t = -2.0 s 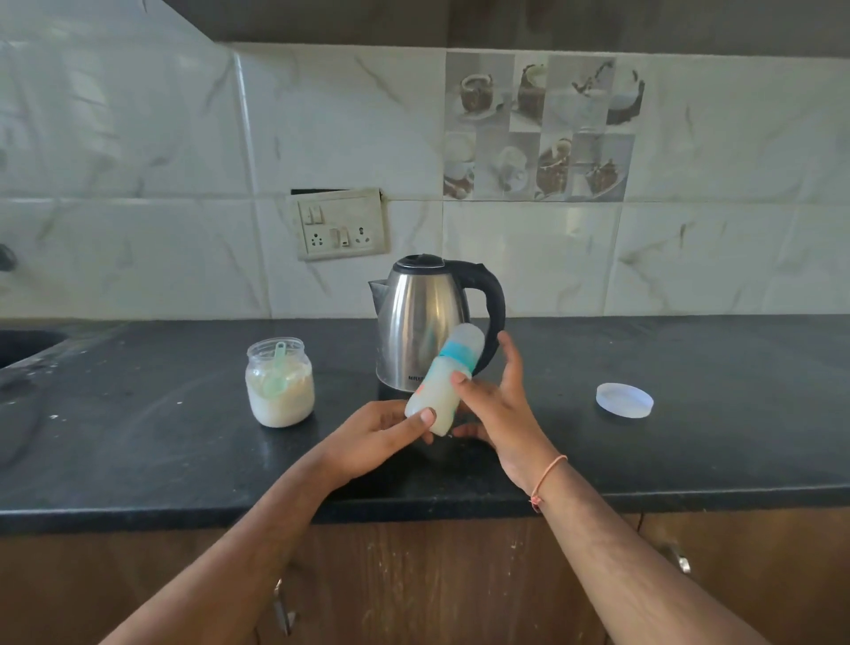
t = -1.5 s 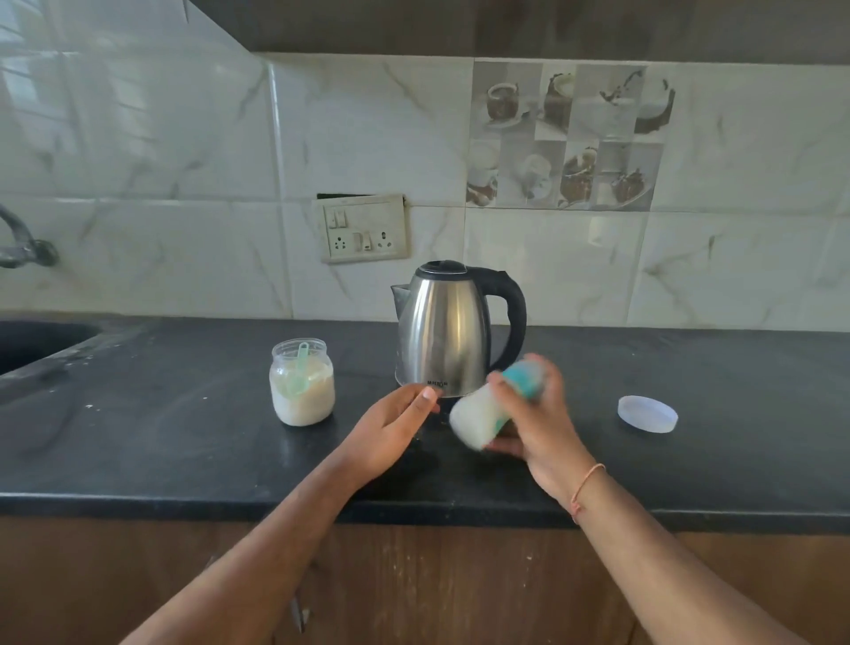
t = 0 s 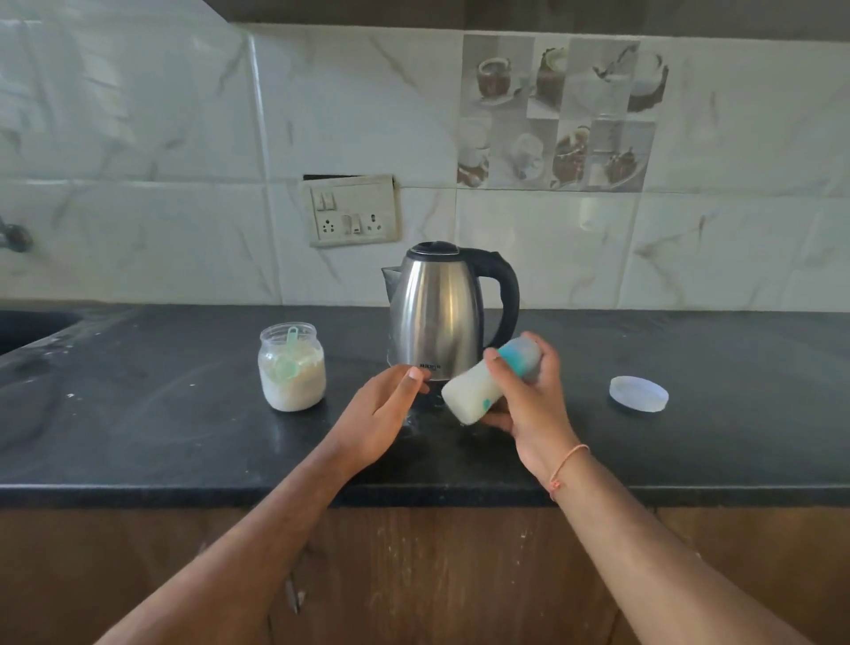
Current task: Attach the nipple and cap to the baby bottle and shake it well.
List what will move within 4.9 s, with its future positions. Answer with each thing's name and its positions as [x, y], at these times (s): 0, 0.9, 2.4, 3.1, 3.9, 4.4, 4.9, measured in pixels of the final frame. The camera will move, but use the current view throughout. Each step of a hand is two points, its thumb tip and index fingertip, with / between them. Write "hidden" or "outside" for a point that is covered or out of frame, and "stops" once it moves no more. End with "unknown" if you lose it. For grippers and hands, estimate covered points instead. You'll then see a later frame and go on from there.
baby bottle with blue collar: [491, 379] [556, 374] [500, 381] [471, 377] [491, 373] [490, 374] [567, 367]
left hand: [415, 365]/[430, 374] [408, 364]/[432, 374] [415, 367]/[437, 382] [468, 416]/[442, 407] [427, 370]/[441, 378] [425, 365]/[434, 364] [427, 367]/[433, 368]
right hand: [496, 348]/[528, 338] [544, 349]/[582, 362] [515, 346]/[531, 347] [467, 347]/[502, 333] [489, 358]/[523, 340] [492, 357]/[527, 336] [552, 349]/[588, 359]

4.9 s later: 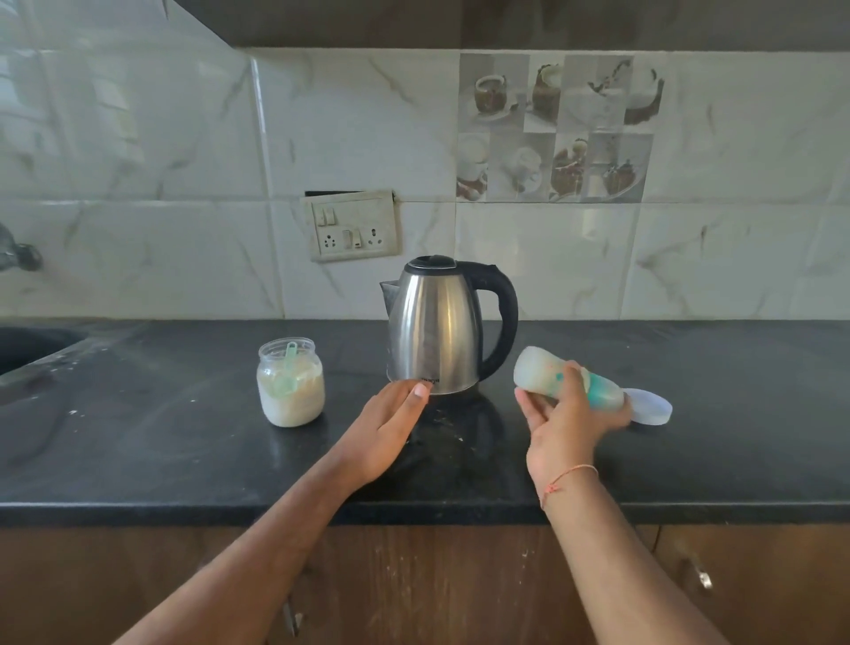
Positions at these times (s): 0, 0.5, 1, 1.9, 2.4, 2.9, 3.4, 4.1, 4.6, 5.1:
baby bottle with blue collar: [567, 380] [537, 377] [498, 397] [521, 382] [498, 394] [494, 393] [529, 380] [538, 379] [518, 386] [471, 394]
left hand: [424, 382]/[432, 383] [424, 384]/[436, 384] [440, 396]/[443, 398] [439, 401]/[445, 401] [437, 401]/[442, 398] [436, 397]/[442, 398] [428, 393]/[442, 396] [426, 388]/[445, 393] [427, 392]/[435, 383] [469, 451]/[443, 406]
right hand: [551, 362]/[588, 372] [539, 359]/[569, 358] [515, 362]/[540, 353] [524, 356]/[558, 351] [515, 358]/[542, 352] [513, 361]/[547, 354] [527, 357]/[569, 352] [542, 357]/[577, 359] [526, 361]/[561, 355] [459, 372]/[506, 338]

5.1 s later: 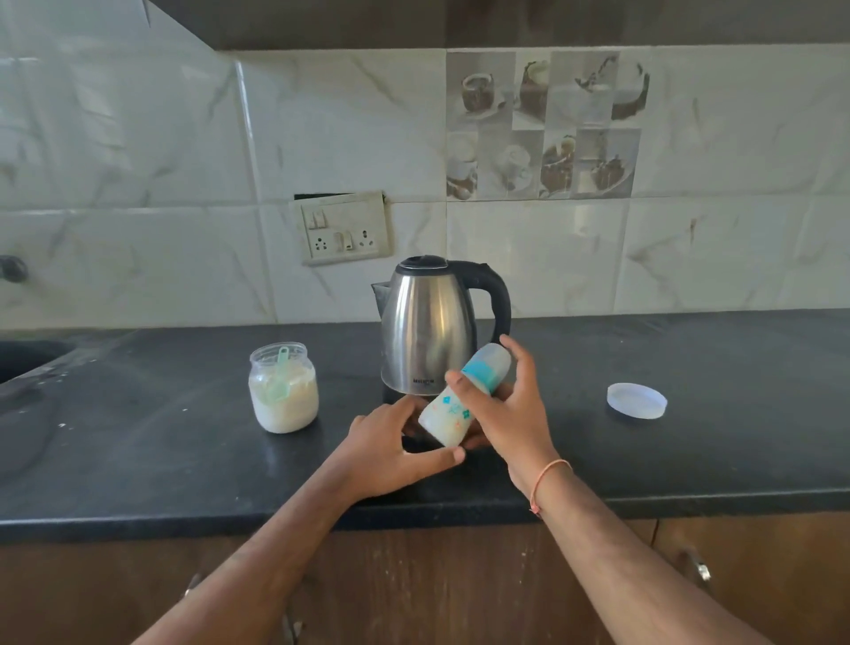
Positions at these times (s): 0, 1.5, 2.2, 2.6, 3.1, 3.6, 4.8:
baby bottle with blue collar: [465, 395] [494, 384] [513, 376] [568, 382] [544, 374] [493, 389] [557, 377]
left hand: [464, 452]/[438, 408] [407, 380]/[411, 372] [389, 371]/[408, 369] [392, 376]/[409, 370] [396, 378]/[412, 373] [410, 388]/[420, 381] [404, 386]/[419, 380]
right hand: [452, 373]/[498, 337] [488, 368]/[525, 347] [512, 358]/[555, 352] [554, 357]/[582, 373] [542, 358]/[581, 364] [498, 363]/[536, 350] [547, 360]/[594, 365]

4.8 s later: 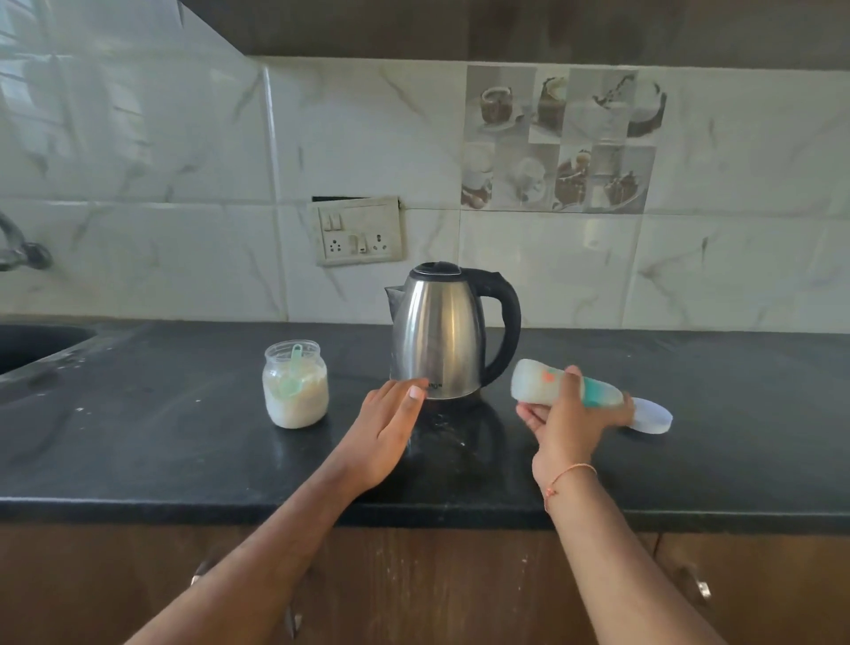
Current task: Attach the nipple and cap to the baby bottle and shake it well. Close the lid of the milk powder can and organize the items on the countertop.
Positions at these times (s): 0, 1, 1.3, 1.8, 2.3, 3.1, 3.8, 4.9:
baby bottle with blue collar: [566, 387] [437, 423] [449, 425] [497, 410] [563, 376] [555, 373] stops
clear jar of milk powder: [295, 386] [295, 386] [295, 386] [295, 386] [295, 386] [295, 386] [298, 381] [442, 406]
pale lavender jar lid: [648, 416] [648, 416] [648, 416] [648, 416] [648, 416] [648, 416] [635, 409] [490, 387]
left hand: [416, 387]/[429, 383] [412, 382]/[448, 422] [405, 381]/[445, 419] [406, 384]/[442, 420] [407, 381]/[444, 416] [419, 381]/[433, 407] [346, 394]/[254, 353] [480, 451]/[429, 394]
right hand: [557, 370]/[603, 378] [438, 434]/[478, 381] [471, 435]/[495, 380] [501, 431]/[535, 393] [559, 399]/[577, 375] [563, 402]/[590, 358] [610, 415]/[662, 406] [487, 419]/[485, 331]

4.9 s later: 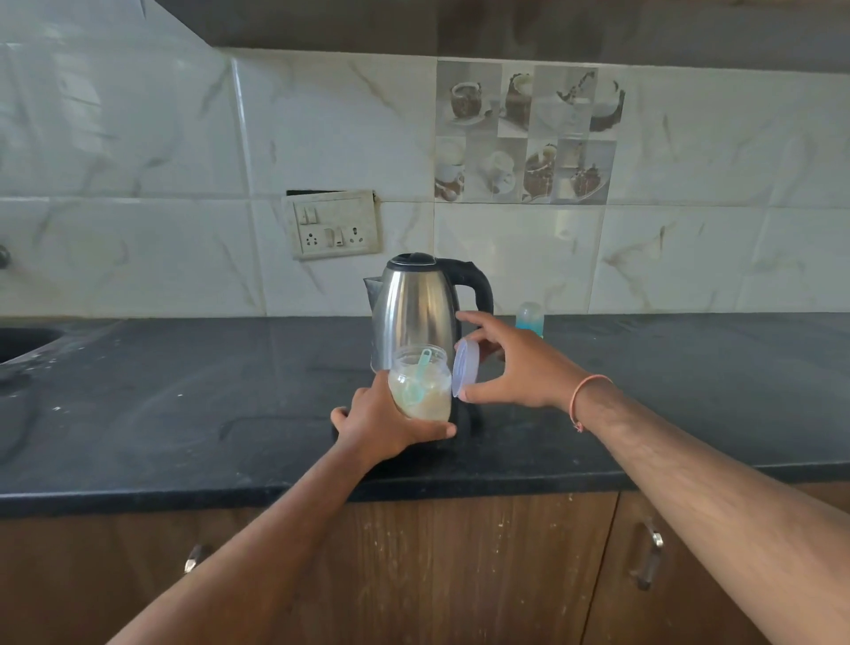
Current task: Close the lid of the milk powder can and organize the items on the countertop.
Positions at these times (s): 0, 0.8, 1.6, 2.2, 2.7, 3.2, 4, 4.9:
clear jar of milk powder: [421, 388] [422, 390] [422, 389] [423, 389] [423, 389] [423, 389] [426, 399] [376, 391]
pale lavender jar lid: [465, 367] [411, 355] [413, 356] [415, 357] [417, 357] [416, 356] [411, 361] [373, 358]
left hand: [457, 427]/[409, 378] [453, 429]/[406, 378] [456, 427]/[406, 377] [456, 427]/[406, 376] [457, 427]/[407, 376] [456, 427]/[408, 375] [458, 413]/[414, 371] [414, 419]/[372, 385]
right hand: [463, 397]/[459, 316] [407, 369]/[389, 342] [400, 324]/[408, 345] [414, 317]/[445, 345] [416, 316]/[434, 345] [415, 317]/[440, 346] [394, 375]/[409, 356] [451, 377]/[457, 359]

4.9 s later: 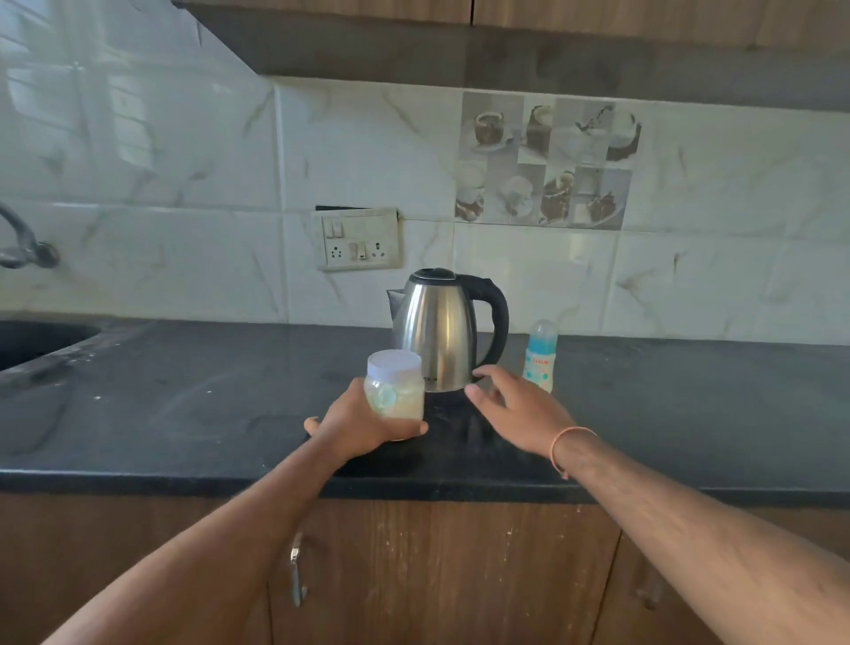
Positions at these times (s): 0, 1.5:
clear jar of milk powder: [394, 396] [340, 360]
pale lavender jar lid: [394, 364] [339, 332]
left hand: [430, 424]/[391, 391] [361, 384]/[325, 367]
right hand: [467, 386]/[473, 370] [532, 388]/[550, 370]

